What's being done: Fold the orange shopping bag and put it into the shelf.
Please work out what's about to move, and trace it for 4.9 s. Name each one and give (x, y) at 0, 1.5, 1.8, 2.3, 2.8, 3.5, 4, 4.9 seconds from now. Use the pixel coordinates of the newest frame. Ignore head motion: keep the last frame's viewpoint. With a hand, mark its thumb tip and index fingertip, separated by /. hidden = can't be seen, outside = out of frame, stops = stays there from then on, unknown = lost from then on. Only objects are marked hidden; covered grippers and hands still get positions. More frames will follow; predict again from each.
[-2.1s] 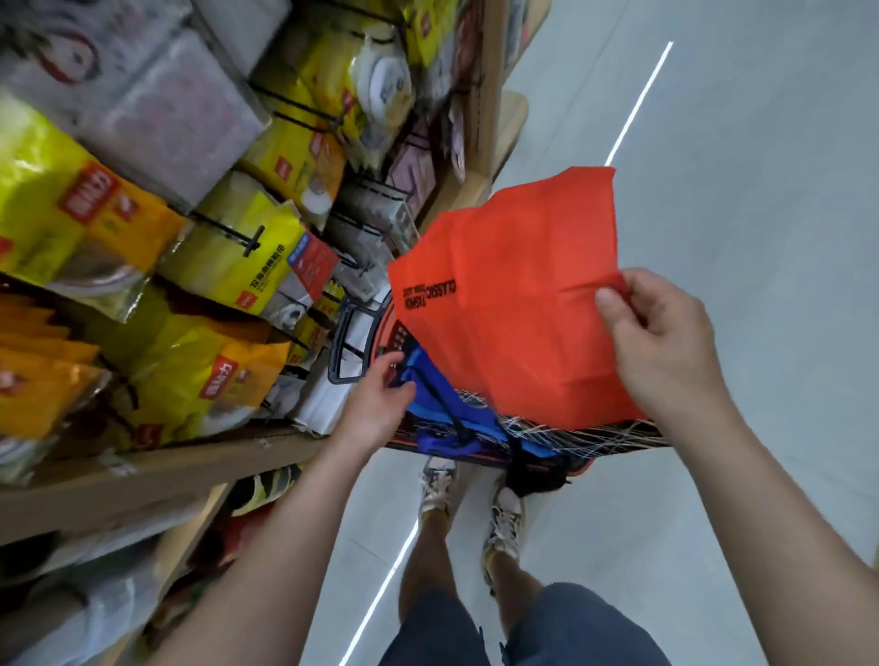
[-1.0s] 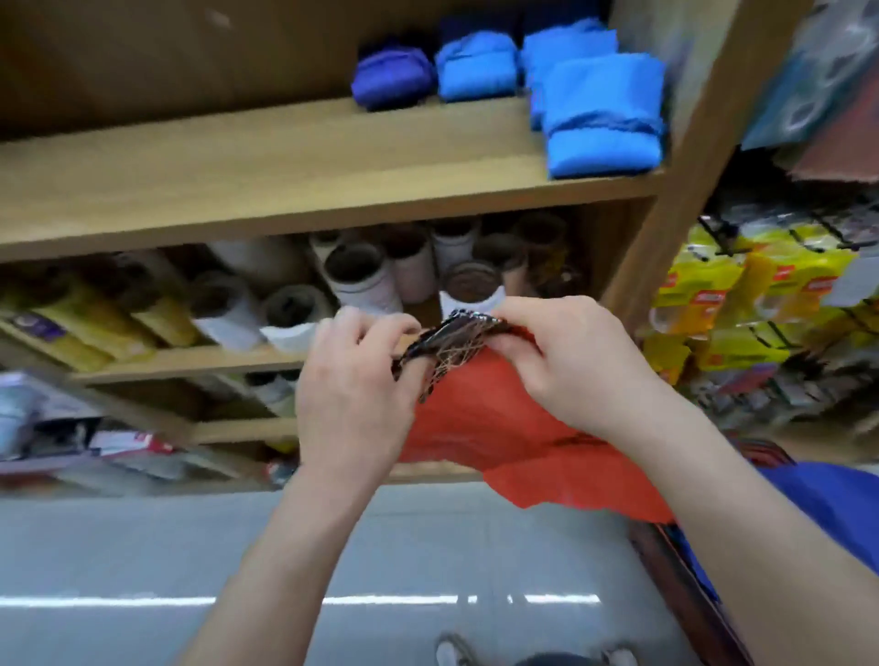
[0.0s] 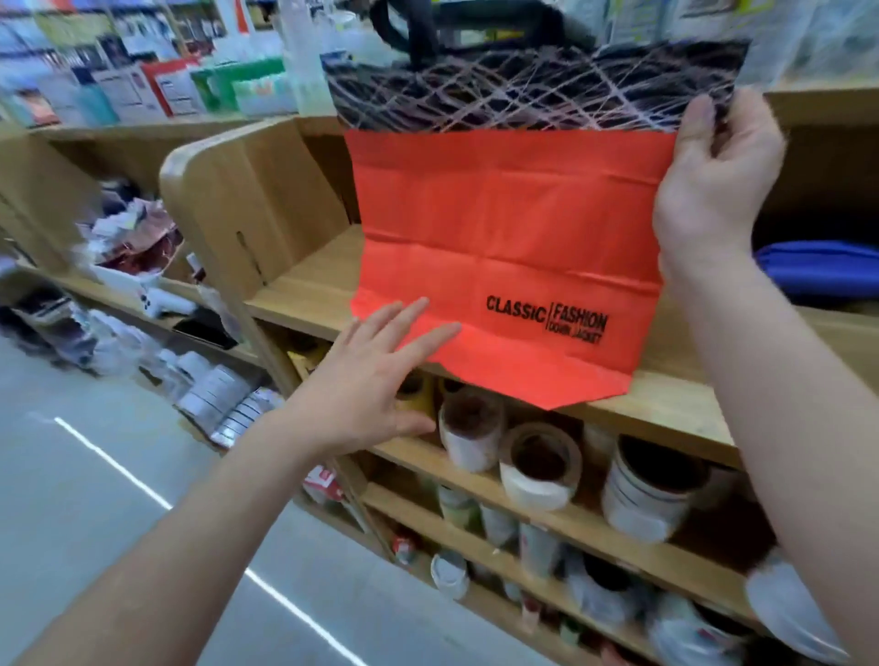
orange shopping bag with black handles: (515, 227) (433, 282) (464, 298) (452, 298) (450, 298) (446, 304) (434, 282) (454, 305)
left hand: (435, 425)/(456, 318) (346, 285)/(359, 285) (387, 278)/(372, 263) (356, 345)/(397, 288) (357, 275)/(355, 274) (352, 352)/(387, 303) (417, 306)/(422, 267) (411, 349)/(441, 316)
right hand: (705, 97)/(689, 120) (525, 341)/(521, 338) (558, 323)/(591, 297) (496, 368)/(523, 315) (542, 307)/(583, 298) (415, 325)/(449, 299) (414, 290)/(431, 332) (466, 257)/(481, 235)

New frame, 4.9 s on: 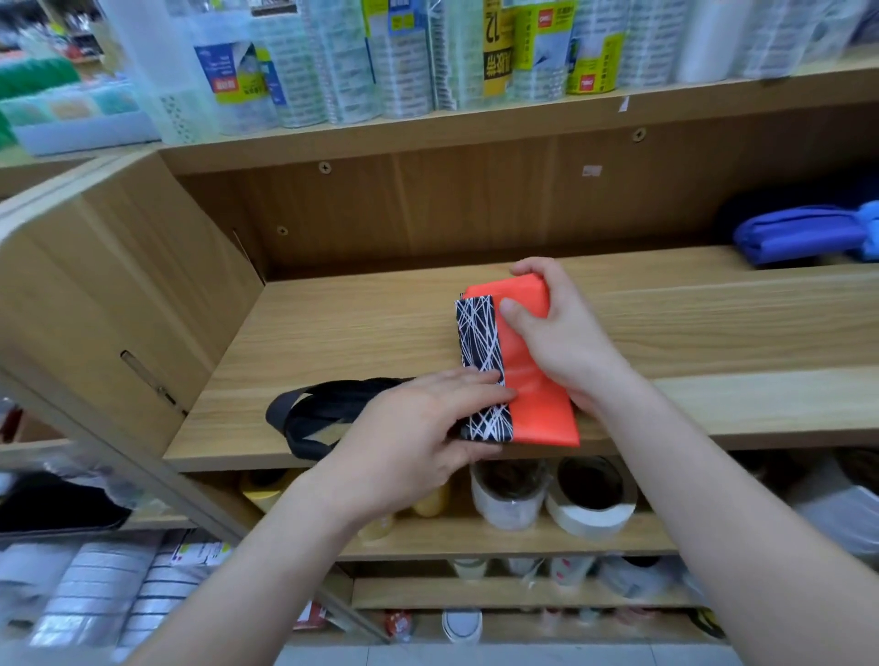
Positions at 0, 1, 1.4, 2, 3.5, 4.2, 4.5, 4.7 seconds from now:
orange shopping bag with black handles: (515, 363) (520, 350) (529, 359) (561, 357) (616, 343) (639, 429) (683, 454) (692, 446)
left hand: (491, 440)/(511, 383) (495, 356)/(467, 326) (439, 454)/(428, 359) (449, 452)/(431, 373) (371, 196)/(458, 183) (414, 339)/(410, 231) (532, 349)/(517, 341) (464, 199)/(501, 237)
right hand: (500, 299)/(506, 268) (466, 307)/(518, 341) (496, 373)/(515, 344) (529, 362)/(539, 345) (574, 340)/(541, 212) (551, 391)/(548, 417) (585, 436)/(569, 456) (594, 406)/(545, 386)

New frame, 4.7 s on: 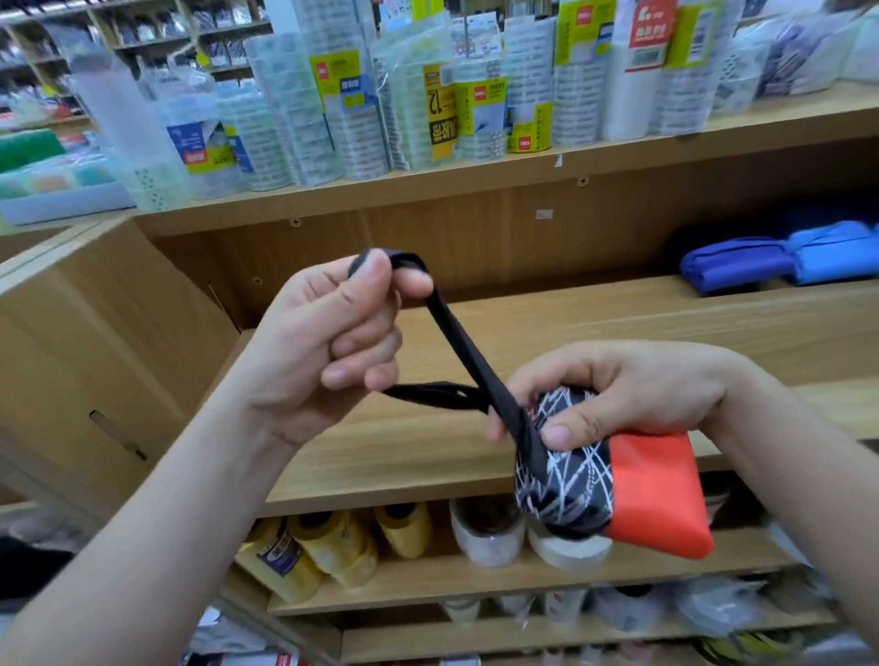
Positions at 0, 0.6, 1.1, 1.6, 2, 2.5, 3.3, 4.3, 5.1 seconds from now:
orange shopping bag with black handles: (611, 478) (588, 458) (643, 479) (638, 467) (601, 360) (558, 304) (559, 386) (626, 384) (595, 385)
left hand: (394, 265)/(431, 295) (416, 319)/(447, 330) (471, 477)/(502, 402) (473, 303)/(450, 334) (472, 274)/(485, 309) (462, 285)/(509, 262) (456, 343)/(476, 324) (515, 307)/(499, 343) (521, 322)/(543, 285)
right hand: (534, 442)/(487, 427) (495, 400)/(502, 424) (534, 415)/(536, 446) (582, 433)/(507, 385) (574, 372)/(560, 340) (556, 322)/(562, 276) (560, 377)/(540, 320) (593, 374)/(556, 318) (612, 367)/(565, 346)

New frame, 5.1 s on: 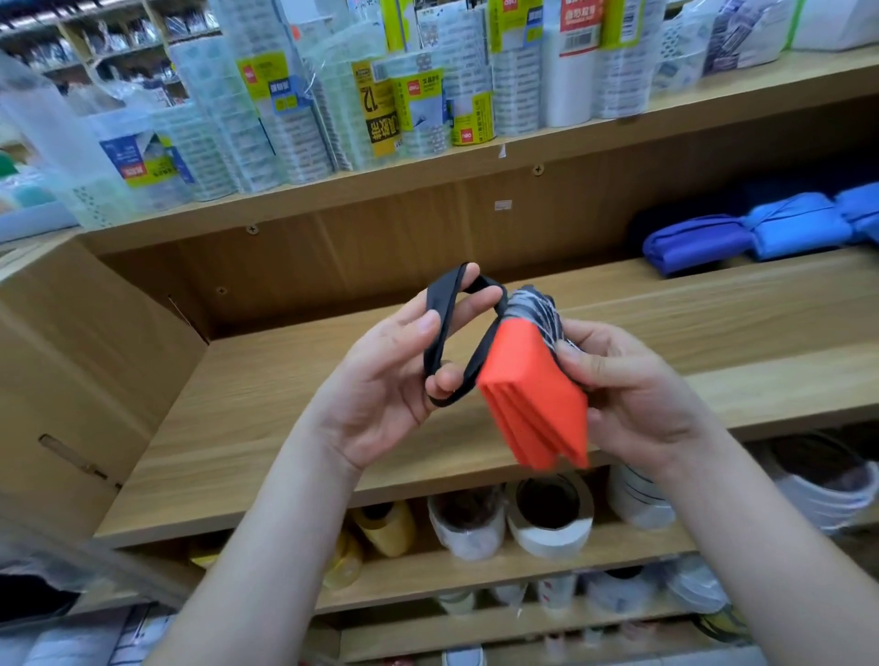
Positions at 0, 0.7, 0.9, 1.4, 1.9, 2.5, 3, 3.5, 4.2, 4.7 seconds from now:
orange shopping bag with black handles: (533, 378) (516, 294) (515, 280) (505, 284) (534, 347) (538, 375) (524, 397) (502, 383) (510, 393) (516, 371)
left hand: (449, 319)/(482, 279) (445, 345)/(499, 309) (471, 352)/(489, 301) (531, 345)/(532, 314) (481, 407)/(469, 418) (488, 358)/(479, 361) (476, 333)/(472, 342) (463, 319)/(465, 324) (464, 331)/(476, 339) (477, 353)/(474, 321)
right hand: (548, 359)/(506, 340) (568, 315)/(532, 305) (564, 303)/(532, 295) (505, 294)/(525, 245) (539, 315)/(515, 274) (536, 341)/(493, 313) (523, 373)/(477, 343) (478, 315)/(475, 352) (482, 325)/(480, 347) (485, 307)/(493, 323)

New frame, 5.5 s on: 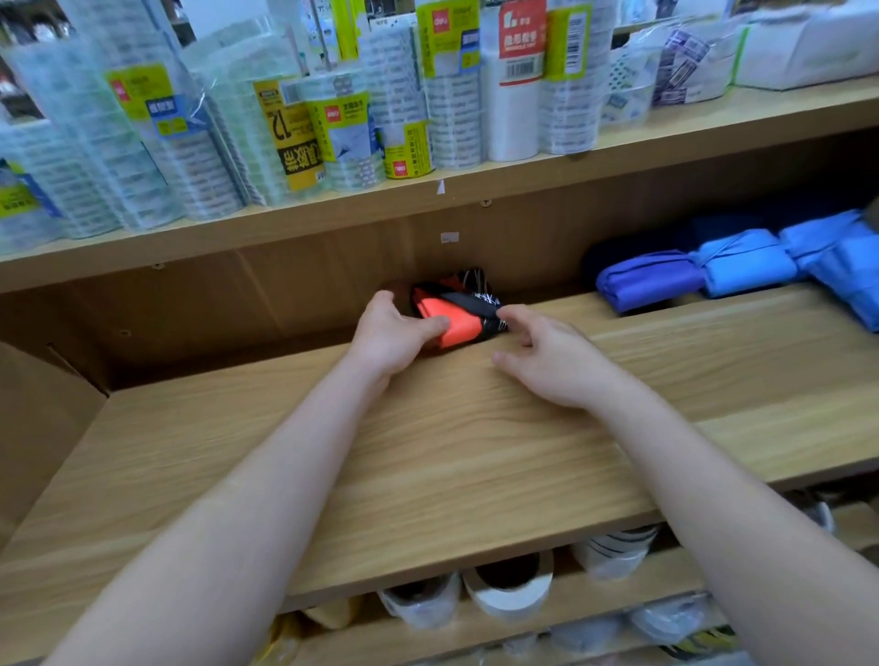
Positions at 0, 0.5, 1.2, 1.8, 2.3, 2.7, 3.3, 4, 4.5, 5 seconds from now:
orange shopping bag with black handles: (460, 317) (483, 313) stops
left hand: (451, 319)/(388, 295) (459, 301)/(432, 309) (625, 498)/(654, 492) outside outside outside outside outside outside outside
right hand: (491, 351)/(495, 306) (534, 344)/(526, 302) (859, 567)/(828, 515) outside outside outside outside outside outside outside

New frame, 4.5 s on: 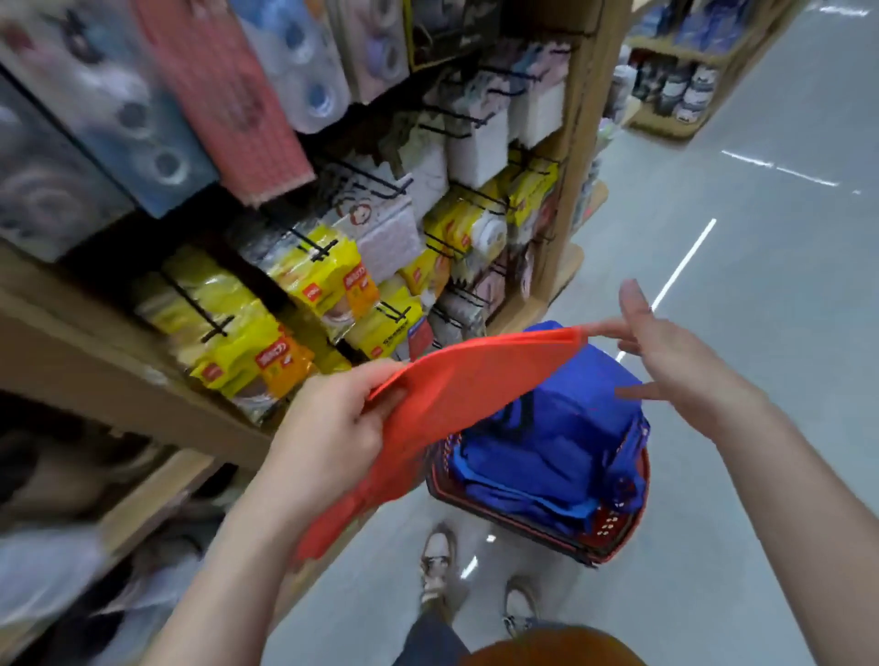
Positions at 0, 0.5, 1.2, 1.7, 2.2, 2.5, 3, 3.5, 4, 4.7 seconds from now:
orange shopping bag with black handles: (439, 405) outside hidden hidden hidden hidden hidden hidden hidden hidden
left hand: (404, 388)/(435, 377) outside unknown
right hand: (619, 279)/(568, 328) (240, 487)/(204, 512) unknown

